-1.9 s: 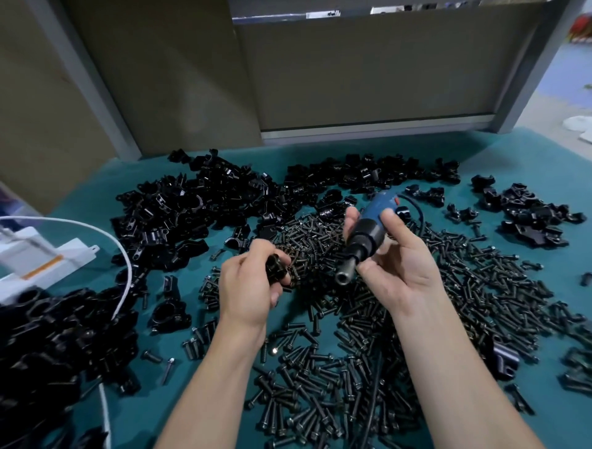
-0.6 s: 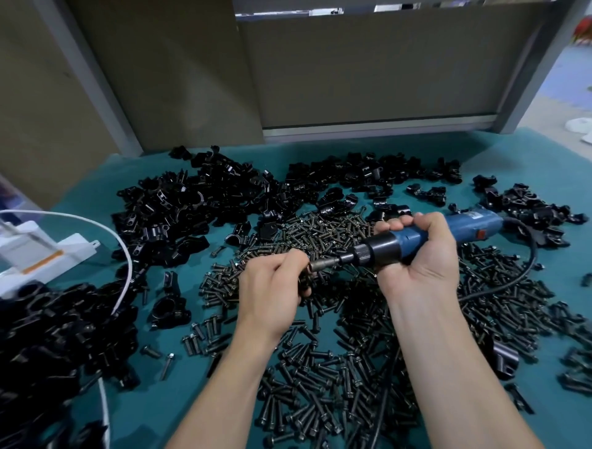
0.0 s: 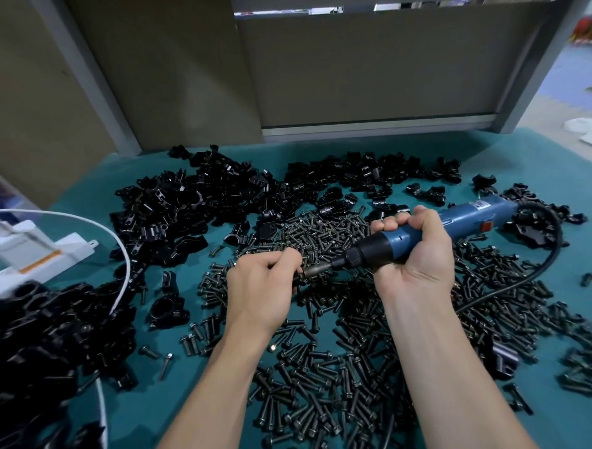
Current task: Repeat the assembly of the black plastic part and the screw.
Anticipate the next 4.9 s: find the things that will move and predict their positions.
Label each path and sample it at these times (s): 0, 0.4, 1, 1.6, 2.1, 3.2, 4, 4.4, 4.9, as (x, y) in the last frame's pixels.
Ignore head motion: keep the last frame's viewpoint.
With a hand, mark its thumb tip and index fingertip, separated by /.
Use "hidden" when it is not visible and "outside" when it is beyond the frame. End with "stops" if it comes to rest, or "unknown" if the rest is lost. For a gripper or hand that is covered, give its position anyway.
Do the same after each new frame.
blue electric screwdriver: (418, 236) (394, 239) (412, 233) (410, 231) (410, 226) (431, 225) (436, 224) (436, 231) (437, 231)
black plastic clamp body: (296, 279) (277, 270) (290, 279) (290, 278) (285, 276) (282, 271) (293, 287) (298, 265) (303, 263)
black plastic clamp cap: hidden hidden hidden hidden hidden (300, 260) (312, 279) (311, 259) (317, 265)
left hand: (297, 258)/(283, 291) (280, 248)/(293, 270) (294, 258)/(287, 282) (288, 254)/(282, 285) (278, 252)/(286, 276) (287, 251)/(315, 247) (287, 253)/(309, 269) (282, 250)/(289, 273) (305, 255)/(307, 276)
right hand: (395, 215)/(411, 211) (376, 218)/(394, 210) (393, 214)/(410, 204) (387, 214)/(407, 203) (385, 213)/(407, 200) (411, 212)/(432, 190) (412, 216)/(433, 200) (416, 217)/(436, 202) (418, 216)/(439, 201)

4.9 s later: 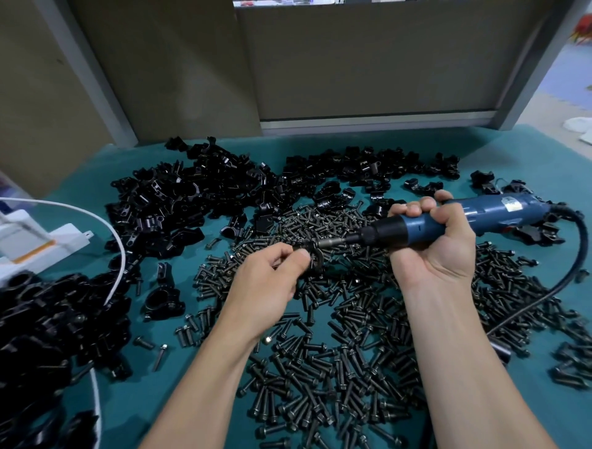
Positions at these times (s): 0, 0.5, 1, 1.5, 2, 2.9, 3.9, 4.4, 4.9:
blue electric screwdriver: (435, 225) (428, 230) (380, 231) (342, 278) stops
black plastic clamp body: (301, 256) (284, 255) (260, 240) (271, 243) (276, 242) (287, 230) (280, 240) (271, 238) (282, 243)
black plastic clamp cap: (314, 258) (311, 257) (285, 236) (292, 233) (297, 235) (299, 234) (301, 231) (292, 228) (300, 237)
left hand: (302, 248)/(304, 269) (303, 254)/(302, 247) (278, 237)/(278, 228) (296, 243)/(294, 222) (297, 248)/(297, 214) (288, 238)/(306, 227) (304, 241)/(303, 212) (297, 237)/(291, 212) (301, 237)/(300, 217)
right hand: (416, 210)/(438, 195) (414, 211)/(432, 204) (367, 211)/(378, 207) (337, 217)/(335, 214) (303, 248)/(304, 220) (305, 239)/(308, 213) (307, 247)/(297, 218) (305, 236)/(303, 234) (309, 245)/(312, 249)

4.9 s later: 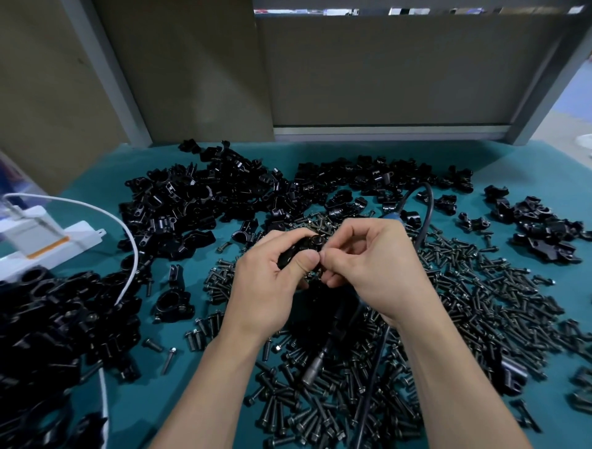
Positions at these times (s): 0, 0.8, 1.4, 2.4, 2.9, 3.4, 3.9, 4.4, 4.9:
blue electric screwdriver: (350, 301) (350, 301) (391, 273) (369, 266) (370, 265) (370, 261) (415, 210) (406, 204) (445, 240)
black plastic clamp body: (296, 252) (308, 264) (268, 248) (264, 246) (265, 244) (267, 245) (264, 247) (268, 248) (282, 253)
left hand: (316, 246)/(316, 226) (302, 241)/(304, 234) (278, 232)/(276, 223) (271, 228)/(268, 222) (273, 228)/(268, 221) (276, 228)/(269, 222) (274, 229)/(271, 223) (280, 227)/(276, 225) (298, 240)/(292, 227)
right hand: (323, 254)/(326, 259) (324, 246)/(336, 267) (367, 254)/(382, 246) (403, 196)/(353, 214) (392, 210)/(357, 214) (390, 199)/(358, 213) (444, 157)/(393, 167) (348, 250)/(361, 198) (412, 230)/(429, 210)

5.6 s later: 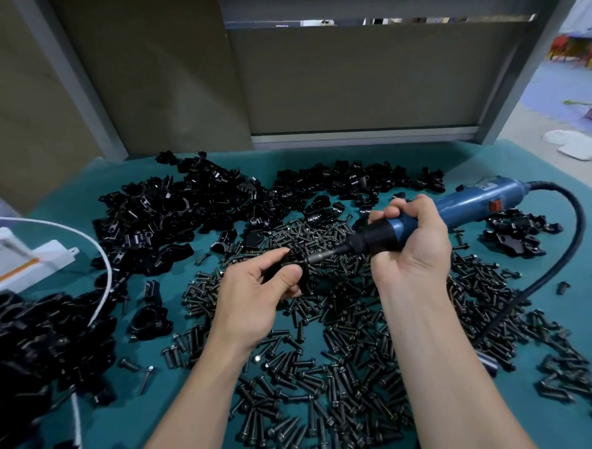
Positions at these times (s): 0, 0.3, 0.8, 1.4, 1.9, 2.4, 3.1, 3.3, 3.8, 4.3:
blue electric screwdriver: (421, 222) (410, 238) (411, 239) (415, 240) (424, 236) (349, 253) (292, 276) (295, 273) (293, 276) (386, 258)
black plastic clamp body: (282, 267) (281, 267) (275, 271) (277, 273) (262, 269) hidden hidden hidden hidden hidden
black plastic clamp cap: (299, 268) (297, 269) (302, 282) (297, 281) hidden hidden hidden hidden hidden hidden
left hand: (300, 266)/(288, 242) (280, 289)/(303, 279) (293, 285)/(271, 262) (292, 276)/(286, 250) (274, 259)/(271, 250) (288, 271)/(293, 251) (271, 241)/(281, 225) (285, 247)/(280, 214) (269, 244)/(275, 217) (277, 264)/(283, 243)
right hand: (394, 203)/(414, 196) (379, 221)/(398, 217) (384, 224)/(404, 218) (389, 223)/(407, 216) (391, 223)/(416, 211) (318, 254)/(330, 236) (279, 319)/(287, 290) (276, 311)/(282, 274) (279, 317)/(280, 279) (365, 231)/(369, 221)

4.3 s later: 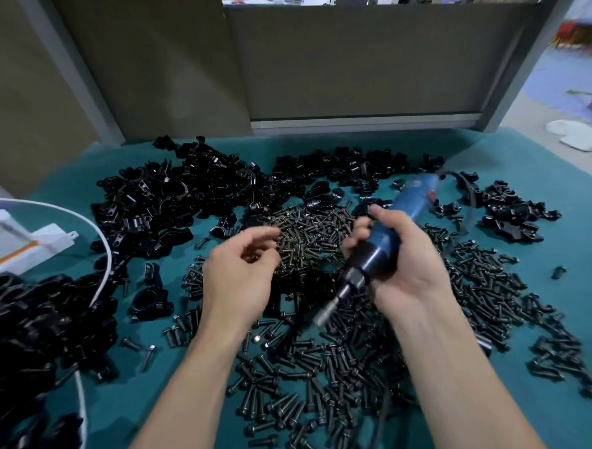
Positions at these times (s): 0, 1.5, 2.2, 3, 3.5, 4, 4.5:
blue electric screwdriver: (385, 241) (375, 259) stops
black plastic clamp body: hidden (277, 243) (293, 239) (283, 247) (282, 243) (275, 255) (199, 230)
black plastic clamp cap: hidden (310, 222) (329, 225) (313, 263) (299, 257) (291, 264) hidden
left hand: (276, 248)/(282, 226) (290, 248)/(283, 226) (287, 243)/(302, 237) (277, 232)/(294, 230) (270, 225)/(308, 239) (268, 230)/(298, 241) (193, 221)/(204, 217)
right hand: (364, 214)/(368, 205) (312, 240)/(315, 228) (336, 233)/(333, 227) (300, 262)/(287, 215) (290, 251)/(297, 219) (306, 251)/(293, 240) (259, 253)/(245, 236)

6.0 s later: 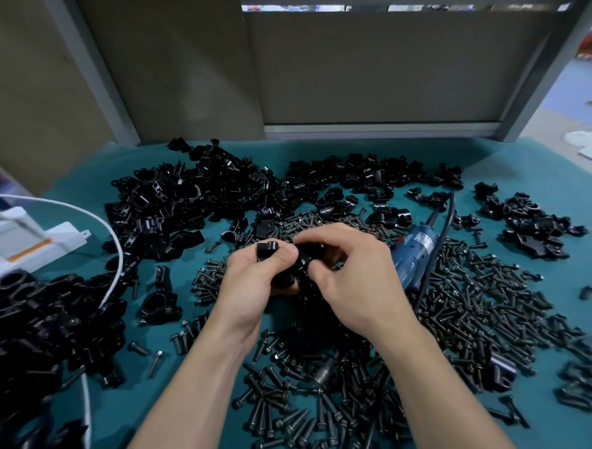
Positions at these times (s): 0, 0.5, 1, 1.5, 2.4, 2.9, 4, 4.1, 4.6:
black plastic clamp body: (276, 262) (294, 254) (294, 261) (283, 265) (293, 244) (302, 251) (302, 250) (302, 250) (288, 246)
black plastic clamp cap: (310, 252) (306, 240) (306, 244) (297, 262) (303, 242) (311, 248) (309, 246) (309, 247) (294, 243)
left hand: (296, 244)/(306, 253) (304, 258)/(316, 240) (302, 273)/(304, 222) (275, 268)/(280, 209) (291, 255)/(285, 233) (317, 262)/(312, 217) (311, 264)/(310, 235) (311, 264)/(308, 236) (294, 251)/(288, 235)
right hand: (312, 261)/(293, 238) (291, 255)/(316, 244) (312, 261)/(333, 270) (280, 273)/(296, 252) (300, 249)/(302, 231) (319, 253)/(309, 230) (313, 251)/(314, 236) (313, 252)/(311, 238) (327, 284)/(317, 282)

